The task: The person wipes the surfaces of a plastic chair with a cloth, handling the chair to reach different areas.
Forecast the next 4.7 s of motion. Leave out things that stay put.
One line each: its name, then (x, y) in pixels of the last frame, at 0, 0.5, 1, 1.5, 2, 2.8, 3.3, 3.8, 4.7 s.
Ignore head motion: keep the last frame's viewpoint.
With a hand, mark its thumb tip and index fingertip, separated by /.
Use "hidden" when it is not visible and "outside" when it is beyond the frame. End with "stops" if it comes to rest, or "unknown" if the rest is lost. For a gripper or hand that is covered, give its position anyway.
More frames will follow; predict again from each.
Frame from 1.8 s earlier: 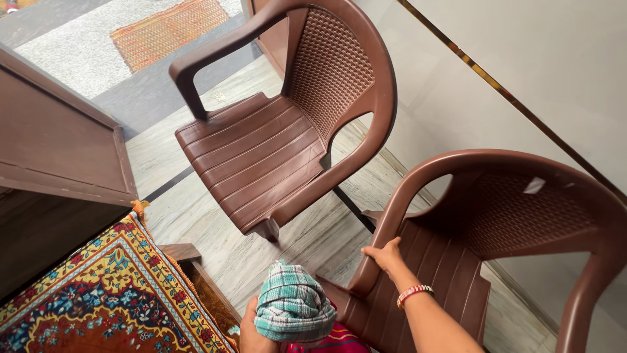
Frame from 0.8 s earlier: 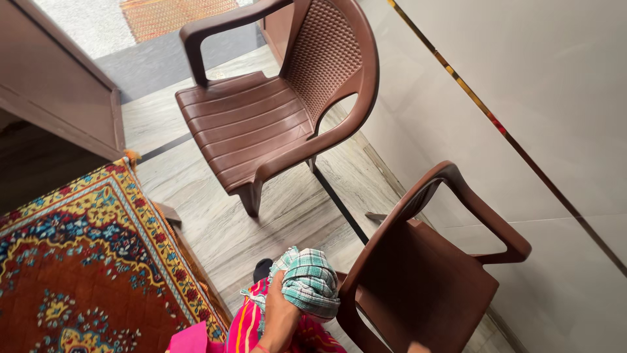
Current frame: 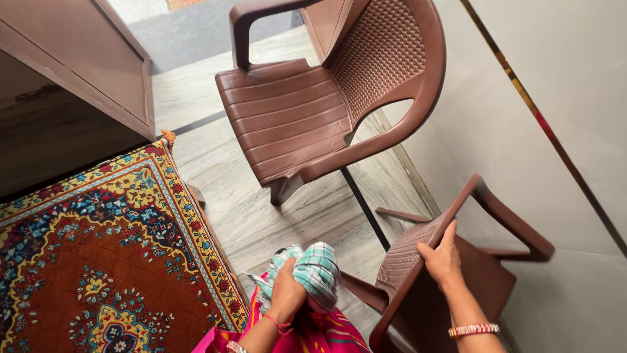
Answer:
brown plastic armchair: (446, 270) (430, 260) (421, 256) (421, 255) (423, 260) (418, 257) (414, 250) (415, 252) (436, 261)
teal and white checked cloth: (309, 275) (302, 230) (383, 176) (374, 195) (337, 270) (354, 244) (364, 215) (339, 245) (301, 298)
left hand: (310, 271)/(299, 257) (304, 232)/(297, 217) (381, 181)/(379, 168) (373, 229)/(380, 222) (340, 309)/(335, 303) (365, 264)/(367, 259) (368, 244)/(370, 247) (353, 280)/(355, 276) (283, 319)/(292, 318)
right hand: (419, 245)/(457, 219) (385, 262)/(419, 221) (380, 250)/(412, 216) (383, 243)/(409, 215) (387, 239)/(406, 212) (385, 238)/(406, 211) (388, 256)/(399, 219) (386, 256)/(397, 219) (392, 298)/(388, 276)

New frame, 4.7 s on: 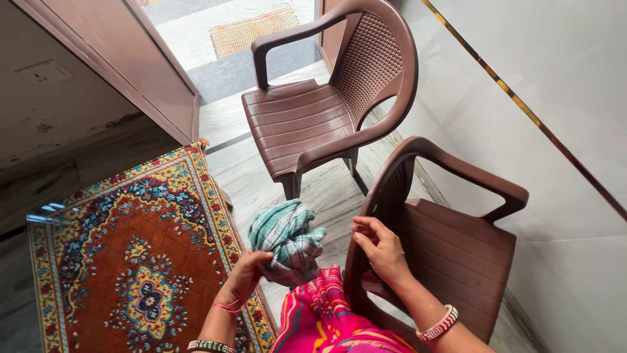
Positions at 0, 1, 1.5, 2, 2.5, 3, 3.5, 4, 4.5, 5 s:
brown plastic armchair: (426, 240) (431, 236) (431, 236) (431, 236) (431, 236) (431, 236) (431, 236) (414, 228) (412, 232) (415, 228)
teal and white checked cloth: (287, 241) (299, 199) (312, 211) (341, 207) (350, 213) (320, 217) (314, 184) (368, 175) (335, 231) (370, 171)
left hand: (271, 254)/(279, 258) (293, 235)/(277, 162) (309, 256)/(282, 170) (340, 254)/(294, 178) (340, 250)/(335, 217) (325, 225)/(314, 205) (320, 185)/(308, 163) (372, 184)/(372, 170) (334, 234)/(340, 231) (380, 166)/(383, 171)
right hand: (356, 236)/(355, 220) (326, 184)/(316, 168) (343, 189)/(316, 184) (364, 190)/(343, 187) (379, 207)/(360, 206) (419, 194)/(402, 192) (408, 161)/(404, 171) (381, 186)/(385, 193) stops

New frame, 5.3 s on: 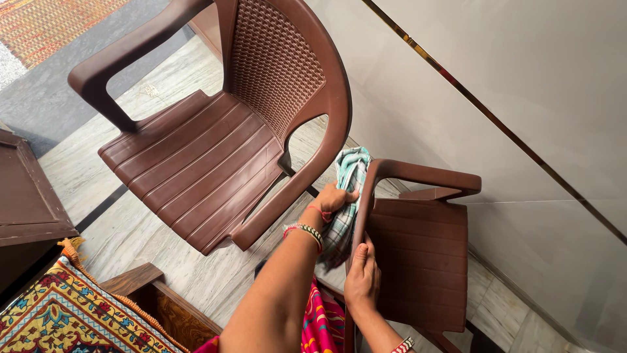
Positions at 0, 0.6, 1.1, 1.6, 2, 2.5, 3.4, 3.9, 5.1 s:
brown plastic armchair: (407, 250) (405, 244) (402, 248) (406, 246) (402, 250) (406, 249) (413, 259) (418, 277) (427, 278)
teal and white checked cloth: (346, 196) (326, 262) (343, 204) (339, 242) (324, 290) (342, 214) (330, 309) (323, 271) (337, 345)
left hand: (357, 194)/(349, 189) (333, 275)/(336, 263) (354, 204)/(350, 200) (348, 240)/(339, 231) (331, 305)/(335, 290) (353, 211)/(350, 201) (340, 317)/(341, 307) (334, 268)/(331, 263) (348, 336)/(343, 322)
right hand: (364, 245)/(364, 233) (363, 242)/(365, 234) (361, 243)/(364, 236) (363, 243)/(365, 236) (363, 240)/(365, 235) (367, 238)/(369, 234) (371, 237)/(367, 233) (361, 269)/(361, 243) (363, 325)/(360, 296)

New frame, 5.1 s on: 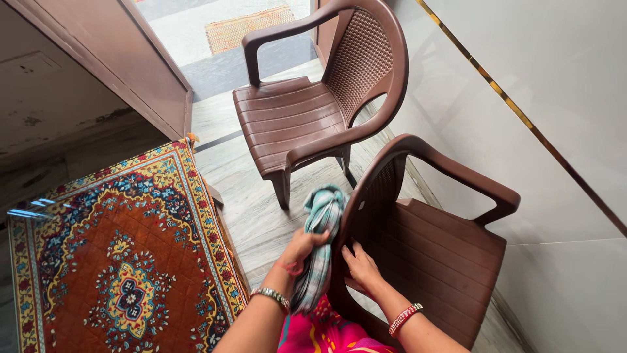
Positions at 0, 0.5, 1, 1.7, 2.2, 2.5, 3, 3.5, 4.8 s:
brown plastic armchair: (411, 245) (404, 241) (405, 231) (431, 239) (464, 259) (468, 265) (469, 259) (468, 258) (426, 244)
teal and white checked cloth: (318, 240) (331, 211) (317, 247) (374, 266) (424, 273) (461, 244) (390, 285) (418, 247) (384, 260)
left hand: (328, 233)/(329, 231) (347, 210)/(339, 201) (326, 251)/(326, 246) (381, 281)/(379, 270) (439, 277)/(440, 264) (472, 262)/(471, 240) (408, 282)/(403, 270) (435, 257)/(431, 244) (395, 242)/(388, 238)
right hand: (344, 247)/(351, 237) (346, 241)/(350, 229) (349, 207)/(368, 201) (444, 240)/(450, 229) (488, 222)/(487, 232) (499, 217)/(492, 229) (497, 219)/(491, 231) (480, 229)/(483, 231) (444, 213)/(445, 206)

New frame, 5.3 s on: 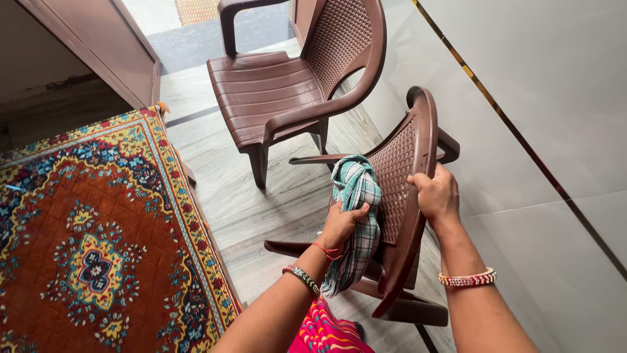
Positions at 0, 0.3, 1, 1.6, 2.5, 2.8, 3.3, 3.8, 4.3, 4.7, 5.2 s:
brown plastic armchair: (394, 206) (406, 212) (434, 231) (428, 219) (426, 207) (425, 211) (432, 206) (421, 198) (419, 189) (409, 183) (406, 193)
teal and white checked cloth: (355, 216) (365, 229) (393, 272) (446, 205) (359, 230) (422, 179) (385, 186) (399, 158) (406, 151) (363, 172) (411, 132)
left hand: (367, 206)/(360, 201) (384, 227)/(372, 216) (410, 267)/(392, 252) (460, 217)/(445, 185) (373, 223)/(350, 215) (439, 182)/(425, 167) (398, 177)/(375, 170) (413, 158)/(405, 148) (422, 141)/(397, 136) (377, 166)/(359, 160) (421, 139)/(404, 132)
right hand: (415, 176)/(416, 174) (431, 168)/(432, 174) (473, 170)/(457, 185) (479, 177)/(455, 181) (472, 186)/(453, 188) (470, 183)/(449, 185) (474, 185)/(459, 195) (470, 183)/(452, 189) (467, 179)/(449, 186) (469, 182)/(449, 181) (474, 182)/(454, 188)

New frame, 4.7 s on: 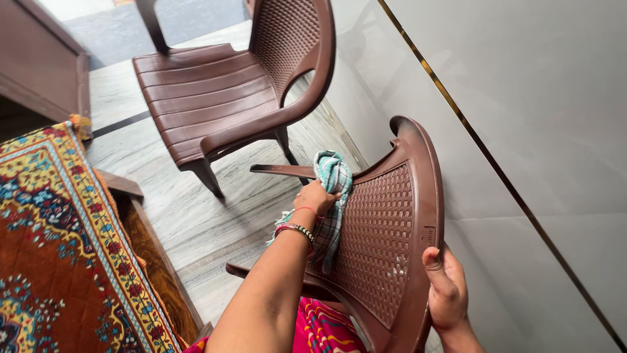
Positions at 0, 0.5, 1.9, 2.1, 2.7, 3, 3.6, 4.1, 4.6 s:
brown plastic armchair: (370, 240) (368, 249) (354, 248) (351, 233) (347, 232) (356, 231) (361, 236) (351, 228) (351, 236)
teal and white checked cloth: (327, 201) (375, 167) (375, 157) (348, 173) (284, 196) (308, 183) (365, 163) (285, 202) (281, 229)
left hand: (341, 196)/(323, 185) (386, 178)/(368, 163) (366, 179)/(362, 153) (345, 186)/(343, 167) (304, 194)/(306, 194) (328, 188)/(331, 177) (365, 199)/(368, 167) (301, 220)/(296, 199) (295, 255)/(289, 233)
right hand: (436, 250)/(416, 235) (443, 247)/(421, 243) (422, 241)/(403, 236) (423, 244)/(404, 233) (413, 247)/(398, 228) (422, 244)/(405, 228) (426, 245)/(408, 230) (416, 244)/(397, 227) (421, 245)/(400, 231)

